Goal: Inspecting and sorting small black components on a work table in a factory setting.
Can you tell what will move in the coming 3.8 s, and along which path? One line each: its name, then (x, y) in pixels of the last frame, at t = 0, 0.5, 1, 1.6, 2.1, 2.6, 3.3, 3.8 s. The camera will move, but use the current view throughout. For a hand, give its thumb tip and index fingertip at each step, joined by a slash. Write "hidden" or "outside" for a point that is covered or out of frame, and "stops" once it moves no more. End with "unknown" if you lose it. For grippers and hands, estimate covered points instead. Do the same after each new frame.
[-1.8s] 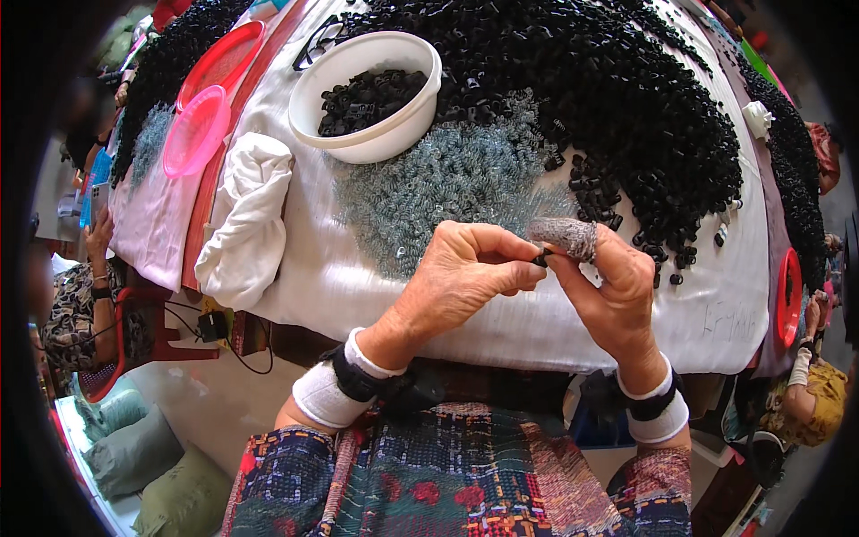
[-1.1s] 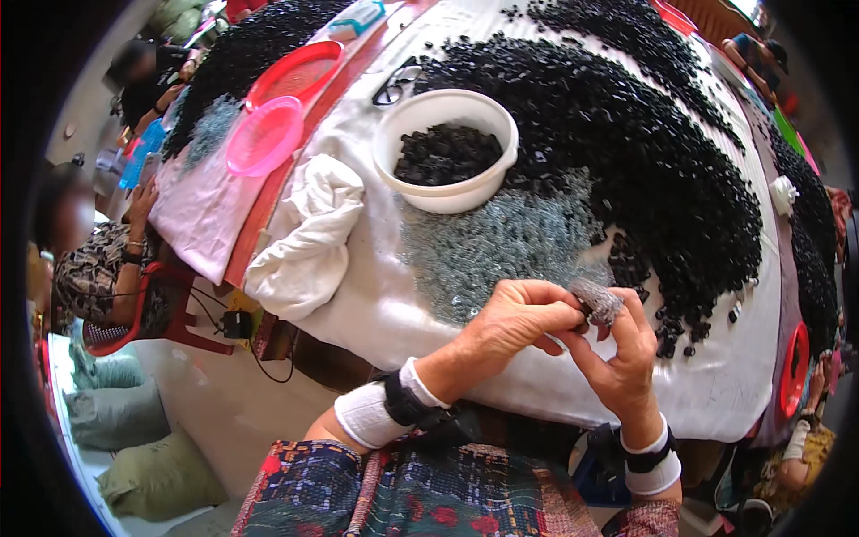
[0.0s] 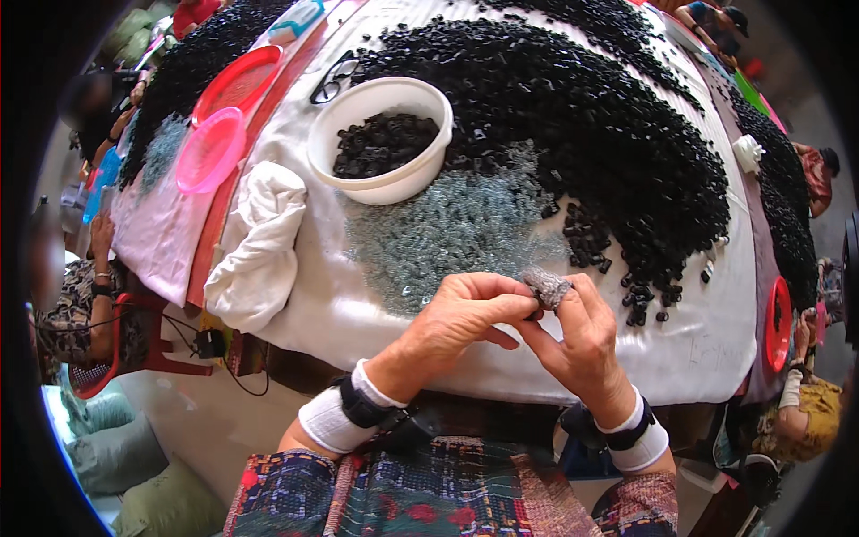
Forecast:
small black plastic component: (536, 310) (538, 315) (536, 312) (547, 314) (446, 183) hidden hidden hidden
left hand: (527, 294)/(534, 300) (527, 305)/(533, 309) (503, 284)/(525, 297) (537, 314)/(544, 314) (431, 183)/(455, 191) (366, 146)/(400, 133) (473, 257)/(494, 259) (469, 253)/(491, 257)
right hand: (522, 318)/(540, 296) (526, 323)/(539, 294) (527, 321)/(543, 305) (535, 319)/(552, 305) (631, 261)/(638, 232) (589, 257)/(586, 234) (574, 270)/(565, 250) (640, 316)/(637, 301)

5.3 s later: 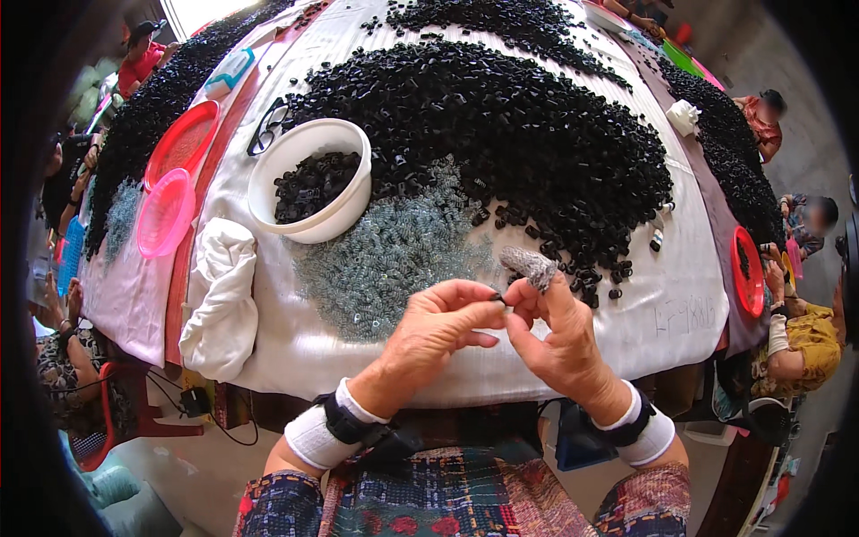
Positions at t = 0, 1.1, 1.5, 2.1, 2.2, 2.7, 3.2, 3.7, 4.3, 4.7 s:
small black plastic component: (498, 299) (460, 287) (477, 287) (486, 297) (485, 296) (471, 286) (460, 287) (457, 287) stops
left hand: (496, 310)/(497, 298) (453, 293)/(459, 285) (470, 297)/(475, 284) (486, 308)/(484, 288) (486, 309)/(484, 289) (465, 294)/(471, 281) (453, 298)/(457, 284) (450, 296)/(454, 284) stops
right hand: (515, 313)/(521, 276) (517, 269)/(510, 243) (495, 282)/(497, 240) (498, 293)/(506, 263) (498, 298)/(502, 272) (569, 221)/(559, 187) (538, 257)/(527, 236) (523, 210)/(525, 205) (509, 220)/(506, 205) (509, 230)/(496, 204)

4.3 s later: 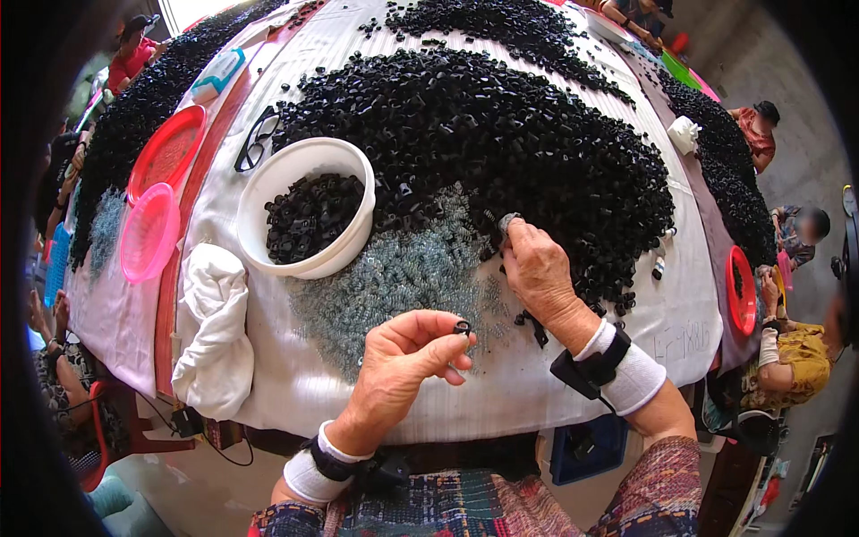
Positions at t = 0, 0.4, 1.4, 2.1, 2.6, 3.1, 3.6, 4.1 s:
small black plastic component: (462, 328) (461, 327) (506, 342) (489, 333) (481, 331) (489, 334) (500, 343) (498, 344)
left hand: (456, 337)/(461, 323) (455, 335)/(460, 323) (503, 359)/(502, 338) (488, 342)/(490, 331) (479, 339)/(482, 329) (477, 332)/(486, 325) (487, 338)/(495, 332) (477, 342)/(492, 334)
right hand: (513, 245)/(511, 230) (516, 259)/(504, 232) (524, 334)/(550, 285) (502, 326)/(505, 297) (494, 336)/(496, 303) (476, 352)/(490, 317) (483, 353)/(502, 325) (483, 354)/(494, 324)

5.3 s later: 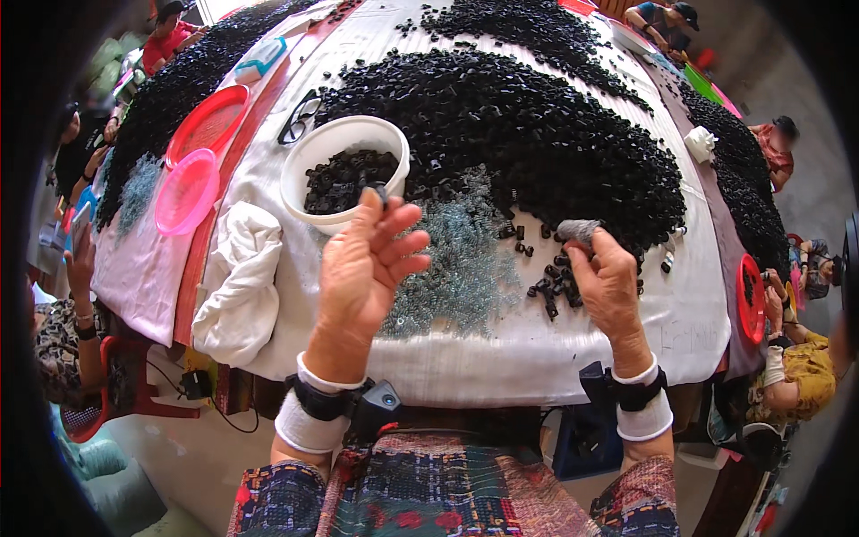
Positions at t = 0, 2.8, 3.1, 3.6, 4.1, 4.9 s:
small black plastic component: hidden (453, 277) (465, 285) (499, 307) (500, 300) (483, 288)
left hand: (361, 197)/(394, 204) (445, 287)/(452, 272) (458, 294)/(464, 281) (501, 318)/(497, 297) (494, 309)/(499, 296) (474, 298)/(475, 282)
right hand: (573, 248)/(570, 233) (530, 284)/(528, 266) (535, 280)/(533, 261) (515, 317)/(513, 294) (518, 300)/(519, 272) (542, 258)/(536, 239)

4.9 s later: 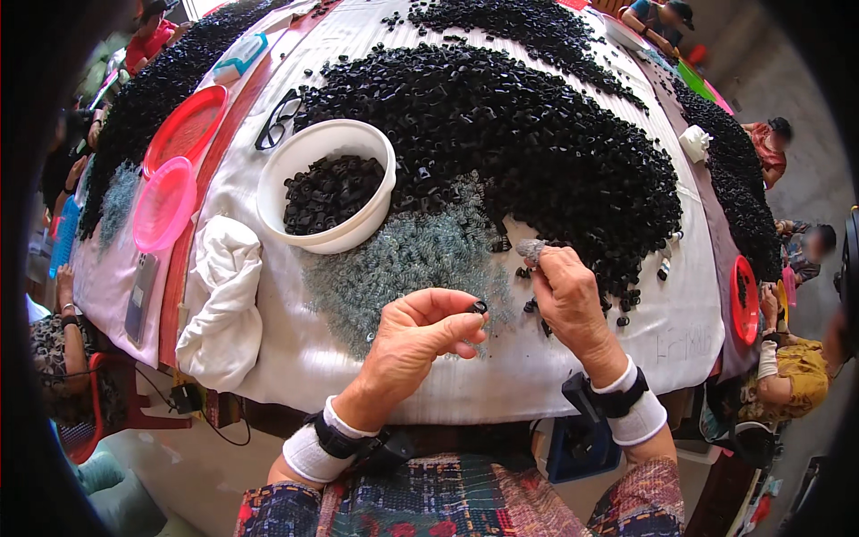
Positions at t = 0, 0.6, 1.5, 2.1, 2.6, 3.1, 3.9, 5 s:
small black plastic component: (479, 307) (483, 312) (492, 315) (490, 317) (487, 314) (497, 336) (499, 322) hidden
left hand: (470, 318)/(471, 301) (477, 321)/(477, 308) (488, 328)/(487, 309) (489, 326)/(486, 313) (476, 316)/(482, 313) (486, 323)/(493, 326) (490, 326)/(500, 326) (442, 291)/(454, 288)
right hand: (539, 270)/(534, 252) (526, 283)/(516, 264) (510, 311)/(516, 281) (503, 313)/(504, 293) (489, 334)/(497, 287) (482, 346)/(496, 313) (485, 349)/(501, 298) (543, 292)/(539, 275)

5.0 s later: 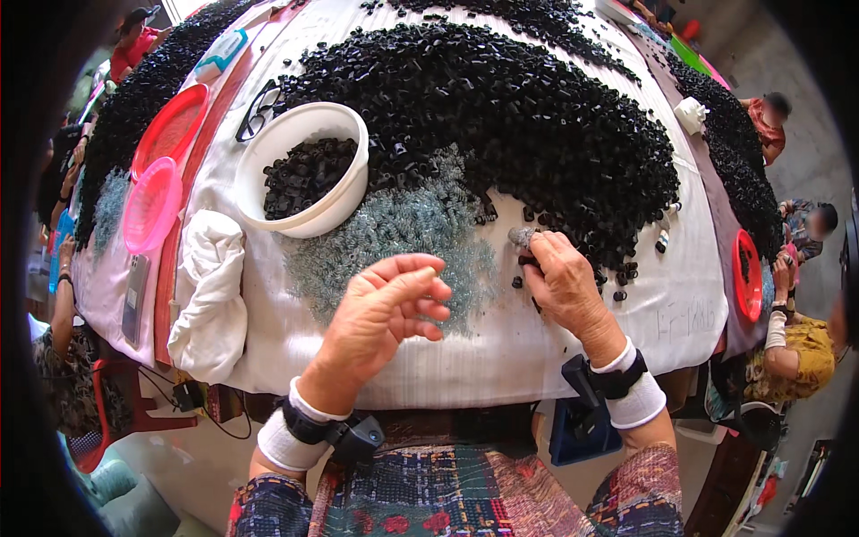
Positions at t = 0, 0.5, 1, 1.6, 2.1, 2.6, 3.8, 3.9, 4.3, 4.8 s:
small black plastic component: hidden (476, 281) (445, 281) (473, 300) (482, 313) (468, 301) (479, 307) (476, 308) stops
left hand: (422, 269)/(436, 266) (459, 278)/(464, 267) (435, 284)/(446, 269) (469, 310)/(468, 293) (478, 324)/(479, 305) (457, 312)/(461, 293) (476, 319)/(479, 301) (475, 317)/(477, 302) (474, 319)/(476, 307) (467, 311)/(471, 306)
right hand: (533, 268)/(528, 250) (506, 289)/(505, 245) (517, 288)/(514, 276) (509, 307)/(507, 280) (507, 316)/(503, 292) (552, 265)/(545, 245) (501, 298)/(503, 271) (498, 298)/(499, 273) (494, 301)/(492, 281) (485, 315)/(488, 304)

